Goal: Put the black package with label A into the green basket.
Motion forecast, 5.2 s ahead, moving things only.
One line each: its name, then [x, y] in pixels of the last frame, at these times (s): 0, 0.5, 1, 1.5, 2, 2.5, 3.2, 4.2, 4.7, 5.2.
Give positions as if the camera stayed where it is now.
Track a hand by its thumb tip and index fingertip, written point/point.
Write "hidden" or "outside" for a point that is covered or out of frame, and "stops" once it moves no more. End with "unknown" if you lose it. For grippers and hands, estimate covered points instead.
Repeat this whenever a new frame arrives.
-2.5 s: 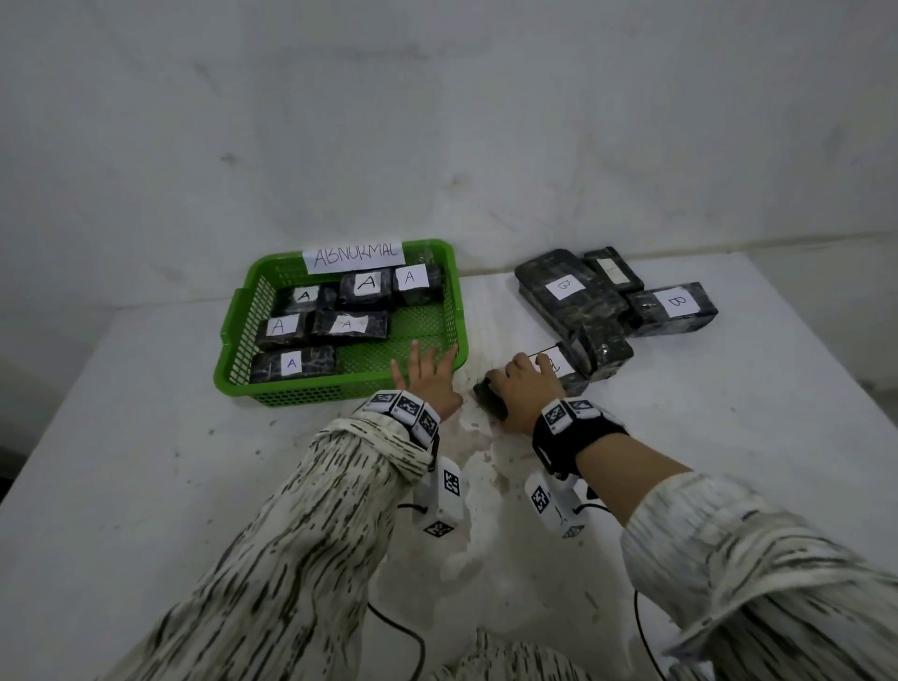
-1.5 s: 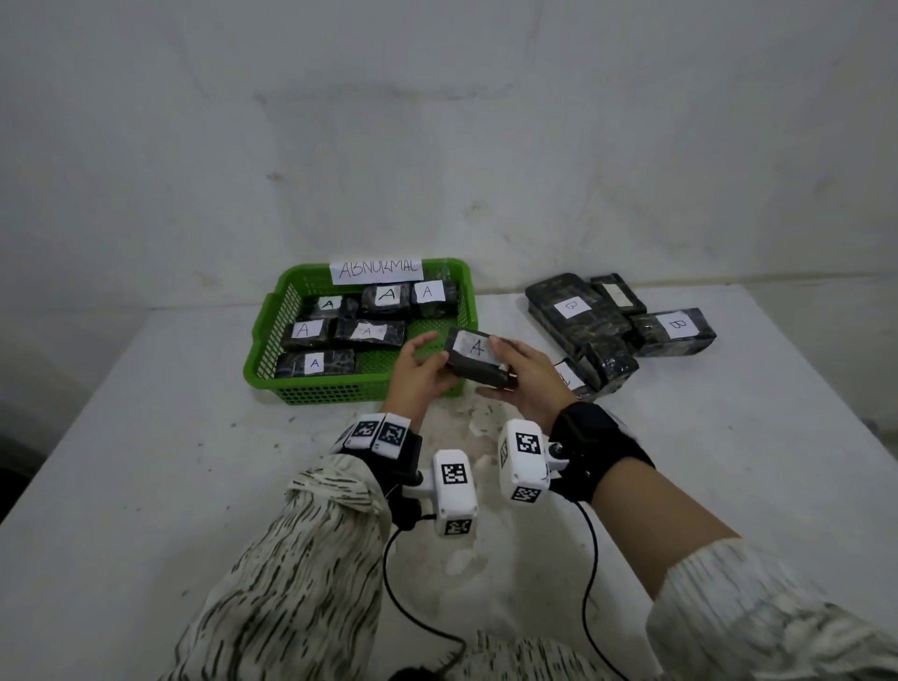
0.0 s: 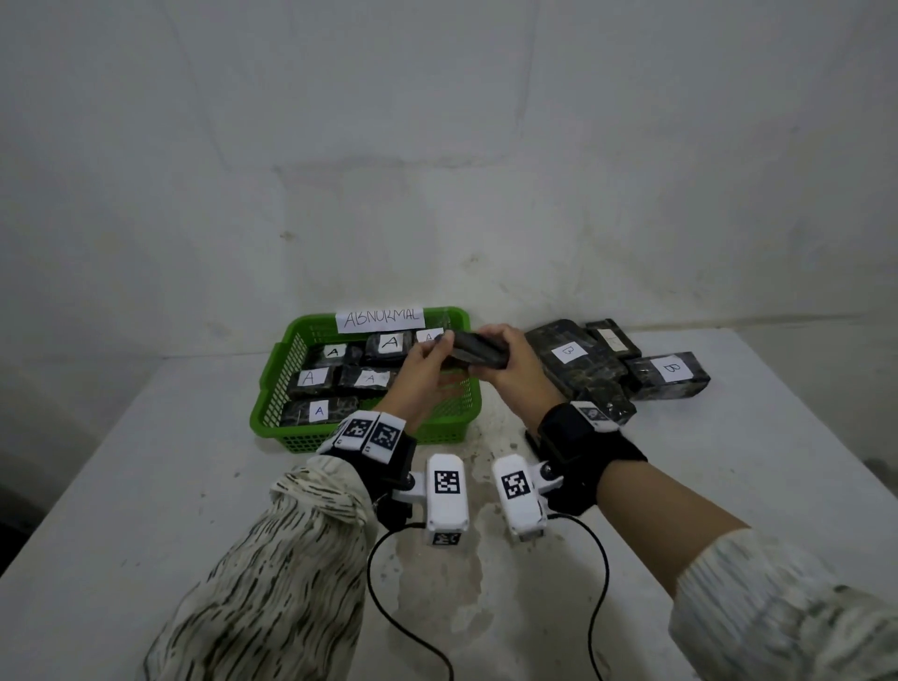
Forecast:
small black package labeled A: [477, 350] [465, 373] [460, 363] [455, 365] [465, 373] [458, 368] [455, 395] [460, 372] [457, 370] [475, 359]
left hand: [451, 335]/[455, 347] [456, 339]/[464, 333] [456, 355]/[448, 332] [450, 375]/[431, 332] [456, 356]/[454, 337] [448, 371]/[435, 336] [450, 376]/[452, 354] [455, 365]/[462, 350] [454, 362]/[453, 353] [449, 366]/[456, 370]
right hand: [466, 371]/[475, 336] [462, 346]/[451, 351] [467, 355]/[460, 342] [459, 360]/[457, 349] [454, 373]/[471, 344] [454, 390]/[465, 349] [455, 378]/[456, 368] [462, 353]/[454, 372] [465, 370]/[454, 378] [480, 343]/[480, 369]

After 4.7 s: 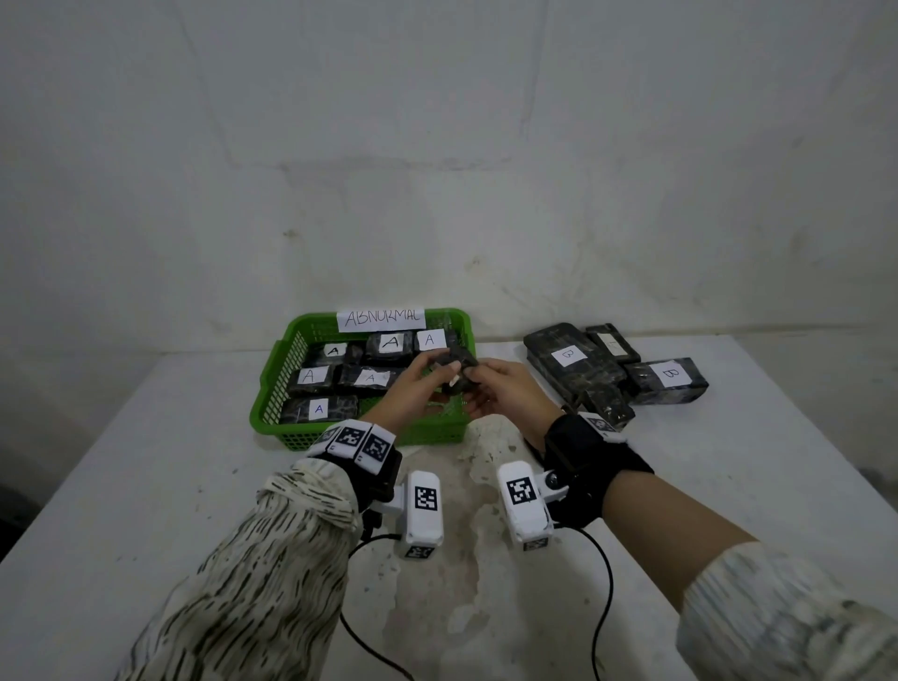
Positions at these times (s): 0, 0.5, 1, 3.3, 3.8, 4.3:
small black package labeled A: [457, 371] [476, 360] [460, 376] hidden [435, 369] [435, 369]
left hand: [455, 363]/[455, 353] [451, 366]/[458, 370] [461, 375]/[465, 356] [354, 404]/[352, 419] [357, 402]/[350, 418] [467, 389]/[457, 379]
right hand: [467, 371]/[456, 378] [482, 344]/[481, 370] [473, 358]/[481, 382] unknown

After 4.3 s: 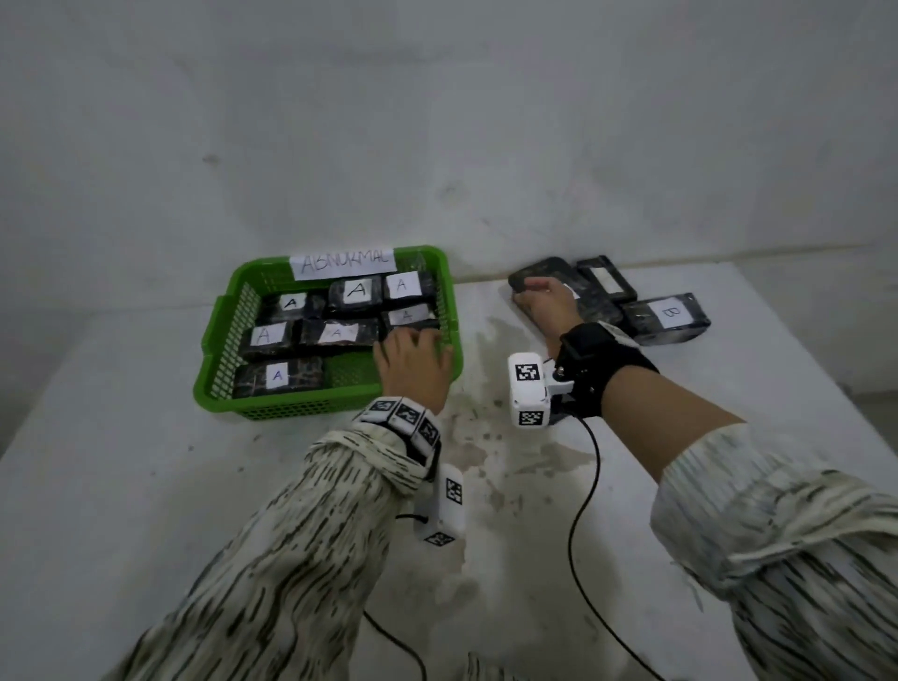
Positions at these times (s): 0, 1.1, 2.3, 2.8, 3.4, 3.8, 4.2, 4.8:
black package with cream A label: [606, 279] [570, 300] [477, 364] [482, 370] [469, 394] [476, 405] [480, 392] [455, 384]
large flat black package labeled B: [567, 291] [502, 313] stops
left hand: [445, 346]/[433, 333] [463, 328]/[434, 297] [439, 354]/[439, 324] [456, 370]/[442, 332] [453, 366]/[447, 340] [467, 372]/[455, 341] [464, 373]/[447, 341] [455, 362]/[441, 343]
right hand: [514, 298]/[518, 286] [574, 294]/[592, 294] [498, 335]/[490, 345] [493, 376]/[496, 359] [476, 385]/[483, 377] [475, 381]/[478, 384] [473, 389]/[480, 366] [486, 370]/[488, 355]

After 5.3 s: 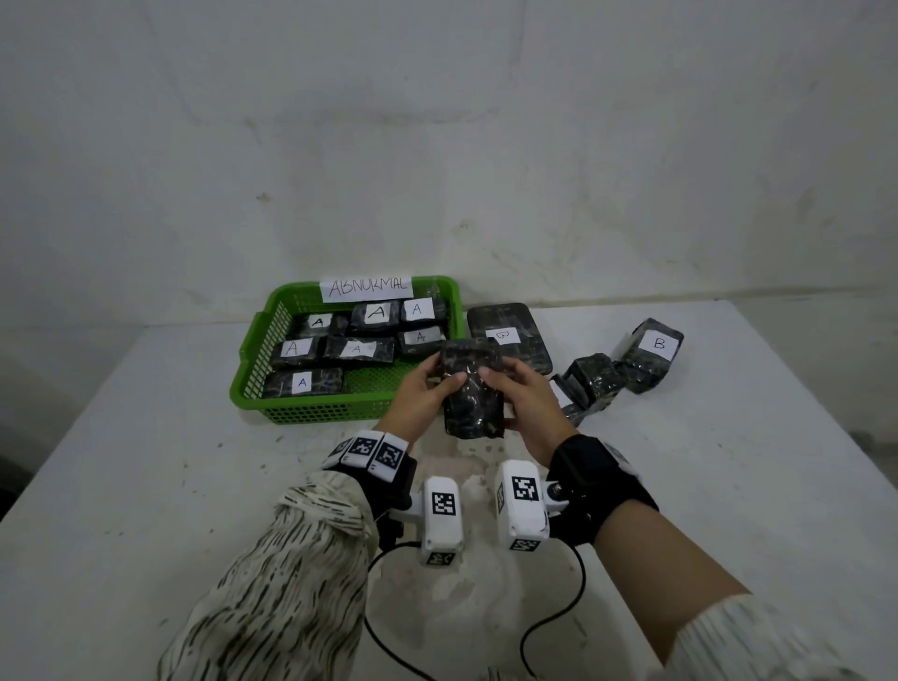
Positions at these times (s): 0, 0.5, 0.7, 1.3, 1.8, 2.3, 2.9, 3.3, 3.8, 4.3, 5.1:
left hand: [464, 376]/[459, 353] [471, 389]/[455, 357] [466, 396]/[450, 347] [474, 365]/[473, 345] [470, 383]/[459, 342] [450, 382]/[444, 356] [462, 369]/[456, 361] [465, 363]/[463, 361] [462, 381]/[442, 344] [467, 361]/[476, 385] [463, 368]/[449, 341]
right hand: [480, 371]/[480, 361] [478, 397]/[481, 371] [481, 380]/[484, 362] [466, 392]/[483, 373] [470, 394]/[473, 370] [491, 373]/[489, 355] [473, 373]/[474, 361] [466, 386]/[475, 357] [462, 394]/[480, 356] [489, 385]/[486, 372] [467, 375]/[479, 350]

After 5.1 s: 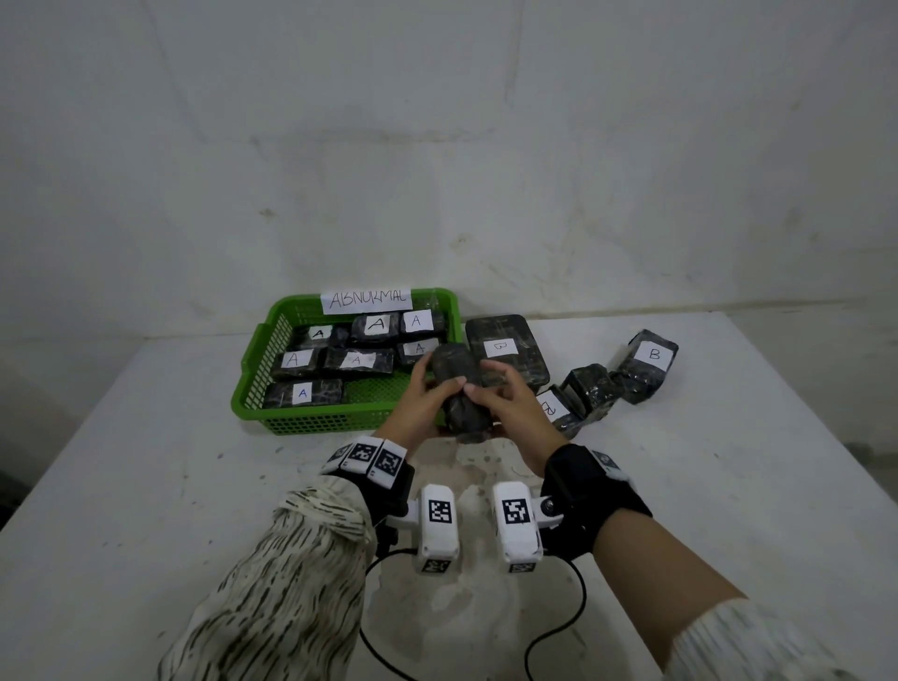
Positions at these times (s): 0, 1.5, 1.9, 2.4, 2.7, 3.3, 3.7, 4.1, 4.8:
black package with cream A label: [462, 392] [494, 380] [492, 377] [454, 376] [446, 376] [398, 369] [373, 387] [375, 391] [368, 390]
left hand: [462, 378]/[448, 352] [475, 366]/[480, 345] [484, 368]/[481, 343] [415, 336]/[419, 351] [399, 348]/[406, 380] [347, 383]/[332, 371] [360, 388]/[337, 383] [360, 394]/[336, 386] [467, 403]/[457, 369]
right hand: [465, 385]/[477, 360] [514, 372]/[492, 390] [511, 371]/[483, 391] [491, 366]/[493, 402] [475, 370]/[475, 385] [417, 358]/[439, 358] [395, 383]/[412, 389] [389, 392]/[404, 406] [488, 363]/[524, 343]

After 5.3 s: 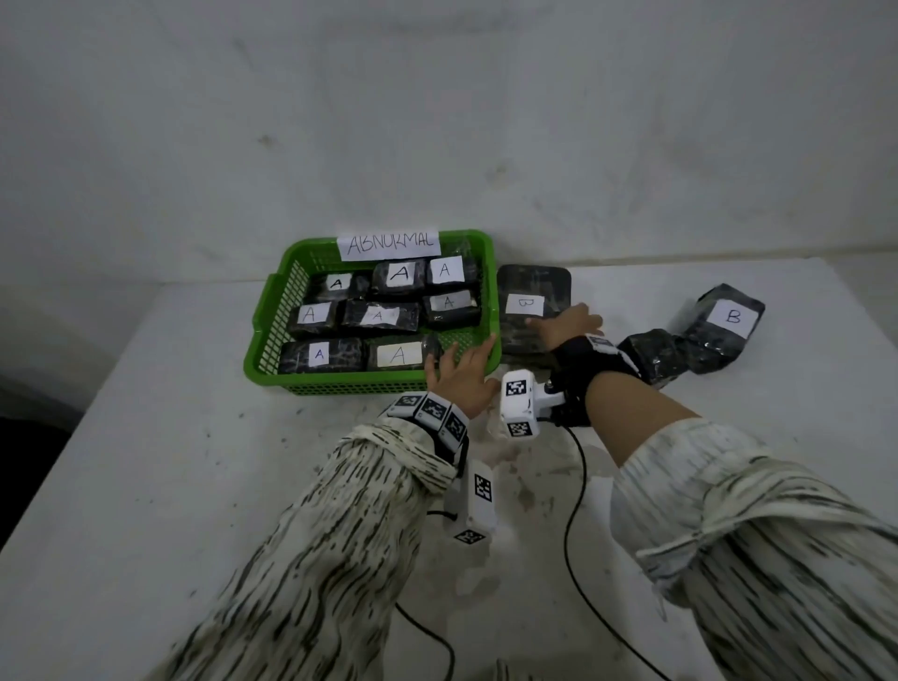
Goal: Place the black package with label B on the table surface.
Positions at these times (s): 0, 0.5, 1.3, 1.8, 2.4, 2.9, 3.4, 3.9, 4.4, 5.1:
large flat black package labeled B: [533, 310] [526, 305] [495, 352] [490, 358] [484, 323] [494, 305] [484, 302] [496, 303] [473, 310] [483, 343]
left hand: [498, 374]/[493, 332] [501, 380]/[492, 332] [477, 340]/[448, 299] [468, 309]/[439, 294] [470, 330]/[441, 299] [479, 342]/[455, 305] [461, 344]/[441, 309] [469, 364]/[442, 309] [454, 286]/[488, 299] [460, 296]/[445, 292]
right hand: [526, 317]/[575, 315] [535, 316]/[558, 301] [509, 296]/[494, 308] [492, 332]/[491, 311] [481, 350]/[483, 317] [482, 371]/[481, 323] [502, 354]/[496, 312] [490, 323]/[492, 306] [500, 315]/[489, 295] [505, 292]/[511, 288]

